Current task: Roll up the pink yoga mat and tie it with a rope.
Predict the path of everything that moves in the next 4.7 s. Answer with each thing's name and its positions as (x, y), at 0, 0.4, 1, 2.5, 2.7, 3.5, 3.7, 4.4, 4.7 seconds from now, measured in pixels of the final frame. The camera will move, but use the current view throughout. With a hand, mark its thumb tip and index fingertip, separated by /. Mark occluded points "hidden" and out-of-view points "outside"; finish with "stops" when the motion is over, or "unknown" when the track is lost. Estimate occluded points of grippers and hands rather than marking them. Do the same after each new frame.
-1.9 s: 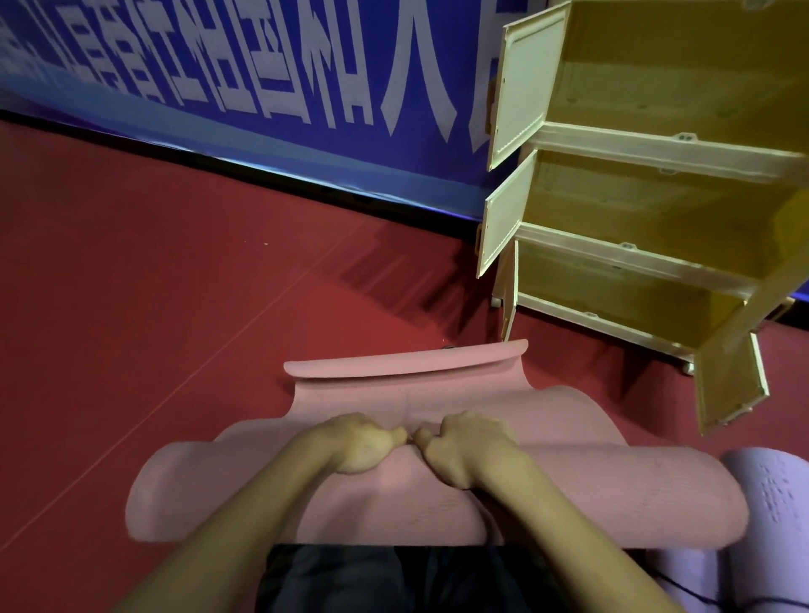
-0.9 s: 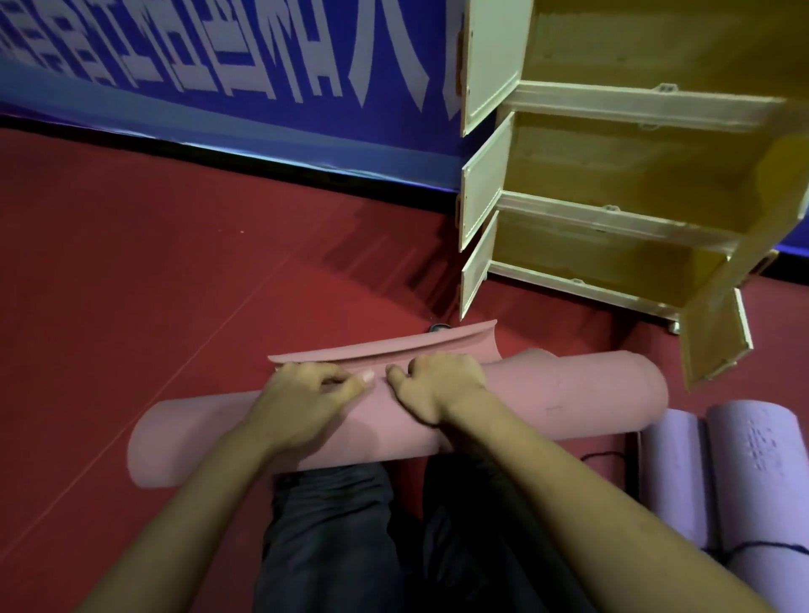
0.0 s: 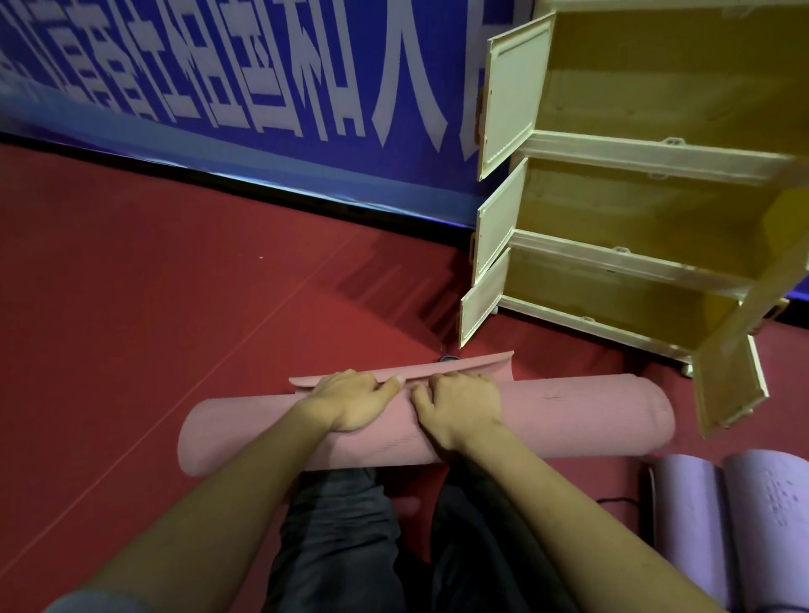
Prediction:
pink yoga mat: (423, 421) (424, 440) (432, 486) (432, 438) (426, 442) (434, 485) (428, 460) (423, 443) (423, 438)
left hand: (402, 374)/(375, 398) (415, 383)/(383, 392) (413, 426)/(387, 441) (384, 503)/(383, 387) (385, 510)/(377, 405) (385, 526)/(397, 440) (393, 465)/(385, 388) (391, 508)/(373, 397) (374, 505)/(363, 412)
right hand: (417, 379)/(436, 394) (421, 384)/(447, 396) (423, 424)/(447, 446) (450, 499)/(434, 378) (455, 485)/(438, 400) (434, 526)/(444, 439) (426, 469)/(451, 405) (471, 503)/(452, 401) (458, 497)/(437, 383)

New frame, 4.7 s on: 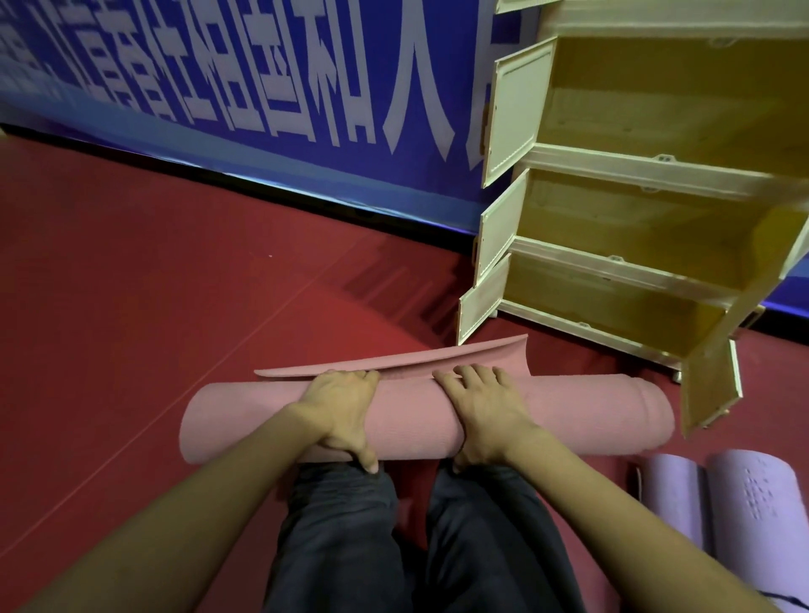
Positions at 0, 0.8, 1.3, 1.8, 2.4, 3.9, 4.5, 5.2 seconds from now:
pink yoga mat: (423, 416) (440, 461) (429, 443) (418, 420) (427, 412) (424, 413) (418, 428) (464, 203)
left hand: (377, 471)/(369, 392) (376, 511)/(381, 441) (383, 457)/(390, 418) (394, 407)/(387, 373) (378, 460)/(393, 375) (383, 476)/(377, 377) (398, 448)/(394, 375) (423, 347)/(416, 269)
right hand: (453, 468)/(438, 368) (485, 518)/(466, 428) (428, 425)/(455, 400) (423, 385)/(449, 387) (427, 373)/(451, 380) (436, 371)/(453, 388) (441, 446)/(465, 478) (424, 347)/(464, 280)

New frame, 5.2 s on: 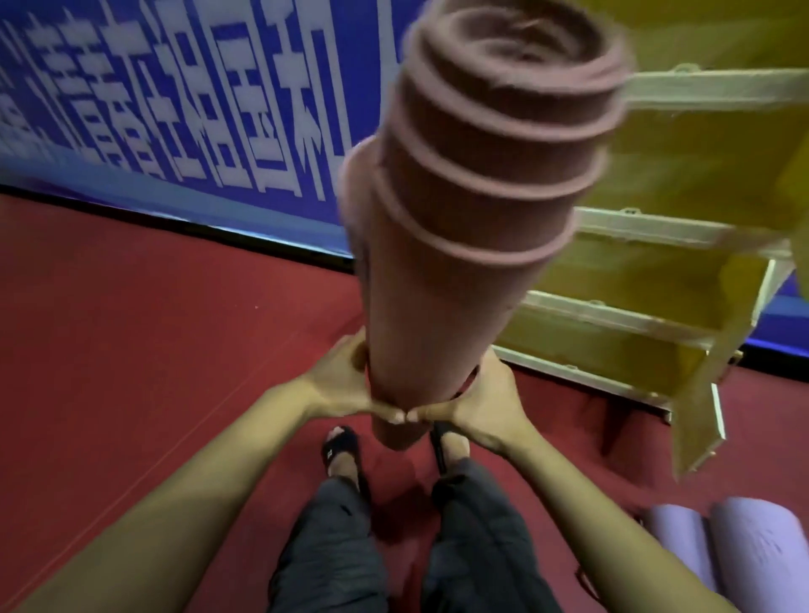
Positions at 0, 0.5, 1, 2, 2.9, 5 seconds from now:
pink yoga mat: (442, 272) (414, 484) (406, 488) (400, 475) (451, 427) (673, 423)
black rope: (587, 581) (587, 581) hidden hidden hidden (608, 588)
left hand: (408, 419)/(399, 335) (407, 549)/(386, 468) (432, 549)/(394, 450) (432, 499)/(385, 410) (484, 440)/(452, 363) (705, 471)/(679, 387)
right hand: (409, 421)/(447, 347) (412, 521)/(447, 414) (383, 492)/(402, 401) (368, 430)/(371, 398) (481, 375)/(476, 345) (628, 575)/(616, 565)

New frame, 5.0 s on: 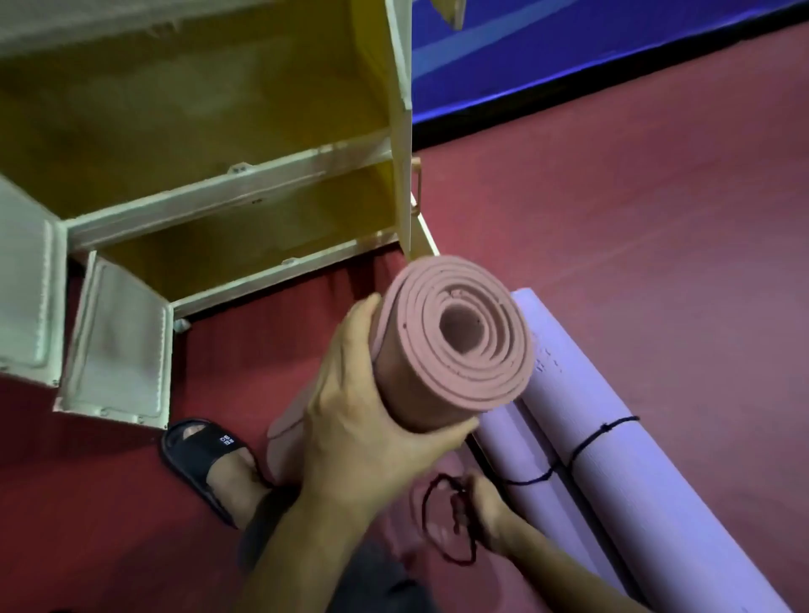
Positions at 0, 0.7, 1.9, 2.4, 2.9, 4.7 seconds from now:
pink yoga mat: (404, 373) outside outside outside outside outside
black rope: (451, 518) hidden outside (411, 609) outside outside
left hand: (478, 426)/(380, 299) outside outside outside outside outside
right hand: (459, 484)/(445, 494) outside outside outside outside outside

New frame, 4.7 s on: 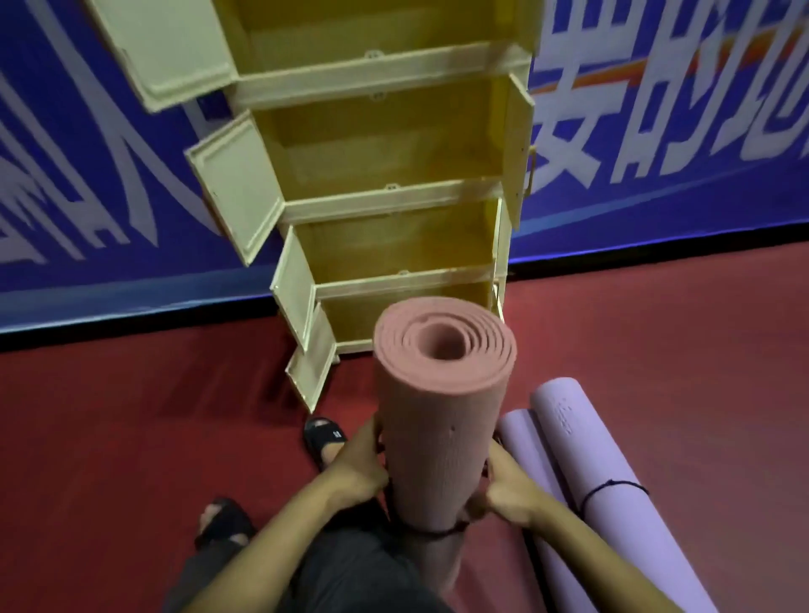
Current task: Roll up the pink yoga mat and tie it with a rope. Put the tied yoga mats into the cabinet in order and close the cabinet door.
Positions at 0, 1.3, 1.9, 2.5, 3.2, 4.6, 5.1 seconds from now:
pink yoga mat: (436, 449) (388, 140) outside outside outside outside (358, 12)
black rope: (427, 530) (364, 178) outside outside outside outside (378, 17)
left hand: (403, 480)/(402, 440) (357, 258)/(329, 276) (272, 30)/(292, 113) outside/(298, 56) outside/(305, 42) outside/(333, 36) (345, 9)/(347, 57)
right hand: (474, 516)/(447, 447) (375, 176)/(415, 158) outside/(421, 22) outside/(433, 56) outside/(387, 35) outside/(440, 29) outside/(430, 22)

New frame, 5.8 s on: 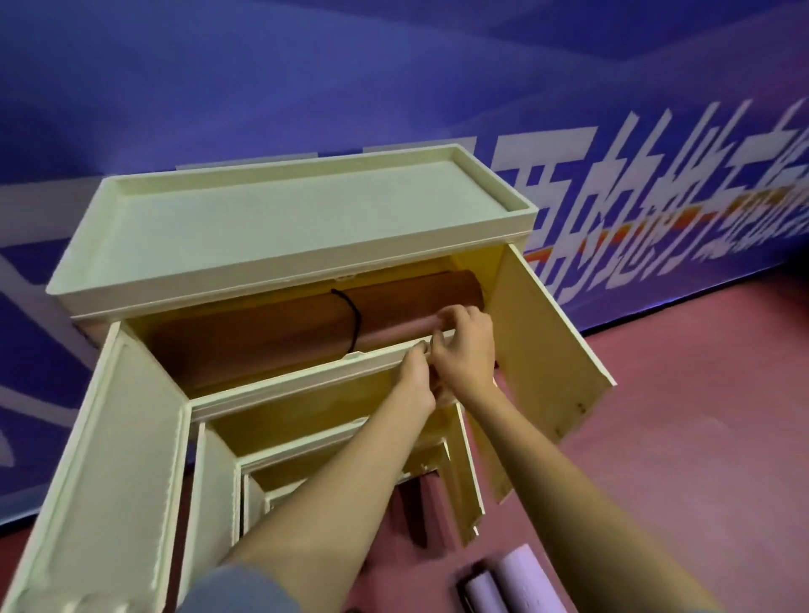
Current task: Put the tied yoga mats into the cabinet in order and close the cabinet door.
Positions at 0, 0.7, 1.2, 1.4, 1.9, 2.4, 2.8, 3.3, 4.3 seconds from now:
thick purple yoga mat: (528, 583) (528, 583) (528, 583) (528, 583) (528, 583) (528, 583) (528, 583) outside (435, 548)
cream ribbed cabinet door, left-hinged: (107, 480) (107, 480) (149, 447) (233, 401) (254, 343) (239, 343) (239, 343) hidden hidden
cream ribbed cabinet door, right-hinged: (546, 344) (509, 332) (489, 333) (478, 331) (435, 302) (430, 304) (430, 304) hidden hidden
left hand: (434, 343)/(445, 353) (437, 479)/(442, 482) (130, 607)/(104, 602) (200, 546)/(188, 542) (325, 332)/(334, 323) (366, 408)/(374, 405) (431, 563)/(429, 574) (470, 527)/(468, 533) (400, 518)/(415, 511)
right hand: (438, 333)/(437, 320) (497, 410)/(509, 406) (456, 423)/(466, 402) (448, 404)/(452, 397) (378, 314)/(363, 322) (371, 394)/(359, 396) (466, 590)/(458, 600) (500, 592)/(540, 554) (398, 525)/(410, 470)

